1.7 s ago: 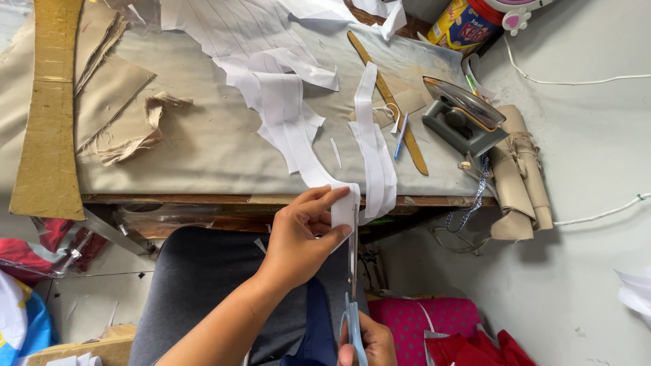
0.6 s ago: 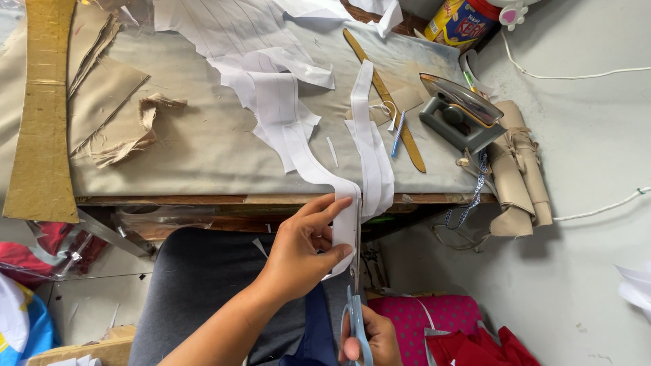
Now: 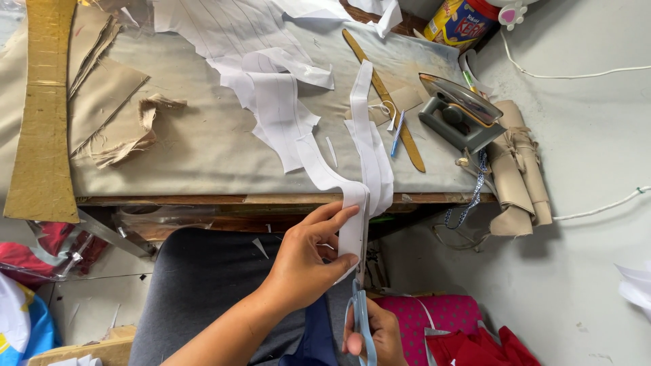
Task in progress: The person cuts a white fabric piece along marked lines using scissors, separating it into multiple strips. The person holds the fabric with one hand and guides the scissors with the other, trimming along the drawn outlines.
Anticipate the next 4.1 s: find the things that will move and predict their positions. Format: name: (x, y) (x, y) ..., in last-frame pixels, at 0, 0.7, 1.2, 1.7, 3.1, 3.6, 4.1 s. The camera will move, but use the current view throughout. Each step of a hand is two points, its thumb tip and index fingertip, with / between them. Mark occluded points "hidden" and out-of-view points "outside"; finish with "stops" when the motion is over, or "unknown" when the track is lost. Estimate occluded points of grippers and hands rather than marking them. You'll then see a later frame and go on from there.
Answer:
white fabric strip: (354, 195) (358, 197) (353, 213) (354, 214) (351, 219) (350, 208) (340, 225)
left hand: (353, 261)/(360, 211) (368, 275)/(369, 219) (359, 225)/(360, 193) (359, 228)/(360, 197) (354, 227)/(357, 195) (357, 200)/(357, 184) (347, 212)/(347, 178)
right hand: (352, 336)/(348, 330) (353, 329)/(350, 323) (357, 339)/(346, 329) (343, 331)/(344, 330) (335, 317)/(346, 319) unknown

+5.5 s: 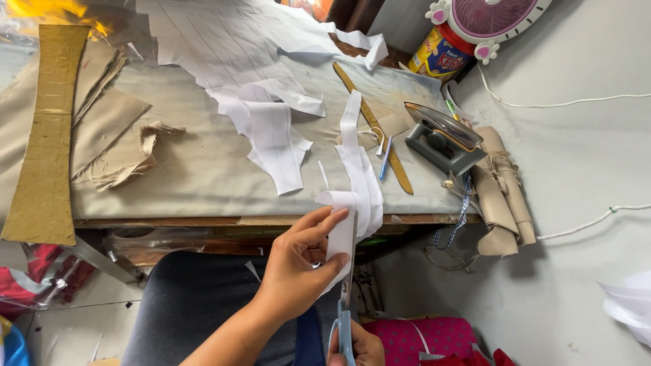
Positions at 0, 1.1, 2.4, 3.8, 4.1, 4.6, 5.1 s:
white fabric strip: (338, 259) (333, 259) (333, 253) (340, 246) (341, 245) (327, 246) (334, 247)
left hand: (343, 256)/(347, 213) (341, 252)/(346, 215) (341, 245)/(346, 213) (348, 245)/(350, 214) (348, 250)/(353, 220) (353, 235)/(352, 216) (352, 241)/(355, 220)

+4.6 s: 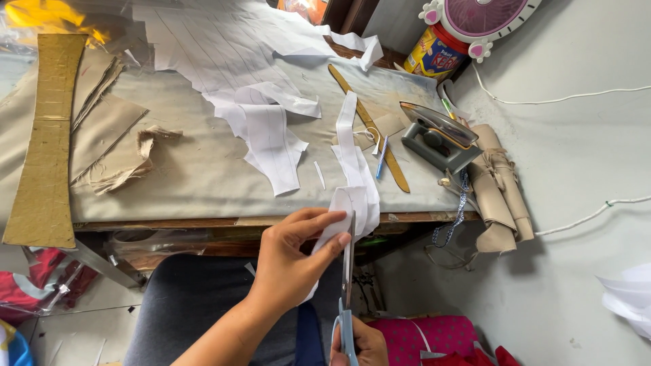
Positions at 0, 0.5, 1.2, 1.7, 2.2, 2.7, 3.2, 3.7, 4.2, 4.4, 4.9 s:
scissors with light blue handles: (346, 295) (346, 294) (355, 293) (368, 300) (369, 300) (379, 304) (416, 265) (404, 266) (398, 265) (393, 267) (398, 285)
white fabric strip: (323, 247) (331, 249) (328, 254) (314, 257) (313, 262) (305, 266) (329, 126) (220, 118) (211, 121) stops
left hand: (349, 236)/(348, 217) (348, 242)/(351, 221) (344, 254)/(356, 230) (332, 259)/(353, 239) (333, 264)/(357, 246) (318, 272)/(352, 257) (299, 111)/(296, 11) (180, 68)/(184, 50) (208, 90)/(207, 82) (293, 165)/(287, 162) (362, 239)/(347, 238)
right hand: (322, 339)/(335, 352) (321, 343)/(332, 352) (341, 337)/(346, 351) (367, 350)/(373, 352) (368, 350)/(373, 352) (390, 352)/(394, 349) (405, 308)/(397, 307) (390, 305)/(387, 308) (377, 296)/(378, 302) (374, 297)/(373, 304) (374, 313)/(376, 322)

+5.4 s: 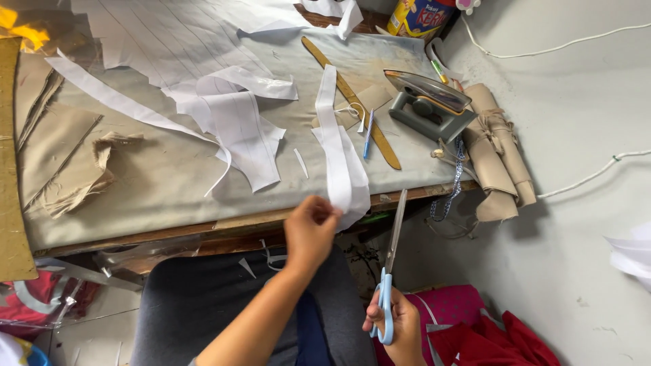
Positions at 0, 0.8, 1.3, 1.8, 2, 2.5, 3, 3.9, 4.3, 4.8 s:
scissors with light blue handles: (389, 267) (333, 293) (329, 292) (344, 285) (335, 273) (341, 242) (349, 276) (331, 290) stops
white fabric strip: (337, 168) (305, 163) (312, 166) (308, 175) (304, 194) (303, 245) (312, 260) (315, 266) stops
left hand: (338, 211)/(333, 213) (300, 233)/(300, 224) (293, 238)/(299, 230) (296, 251)/(295, 234) (298, 280)/(294, 256) (284, 327)/(280, 321) (316, 225)/(314, 205) (322, 254)/(325, 217) stops
right hand: (366, 303)/(369, 309) (324, 337)/(329, 334) (323, 337)/(322, 332) (341, 332)/(333, 323) (342, 309)/(317, 307) (305, 276)/(318, 272) (317, 317)/(330, 317) (338, 359)/(318, 333) (333, 356)/(320, 333) (329, 355)/(323, 342)

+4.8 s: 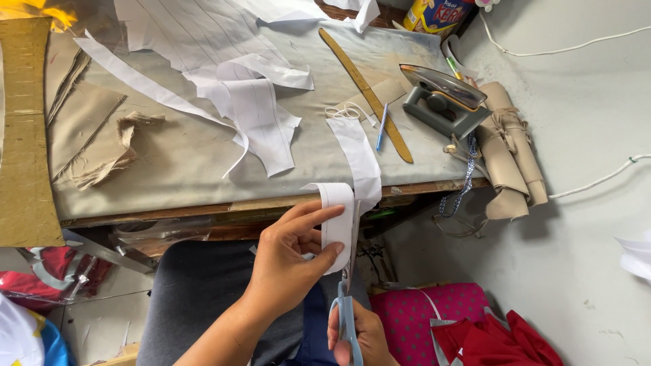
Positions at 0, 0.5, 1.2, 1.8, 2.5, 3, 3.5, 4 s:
left hand: (340, 247)/(345, 210) (341, 247)/(345, 209) (337, 258)/(344, 198) (338, 265)/(350, 204) (332, 274)/(351, 207) (328, 284)/(355, 208) (327, 288)/(357, 212) (326, 293)/(363, 221)

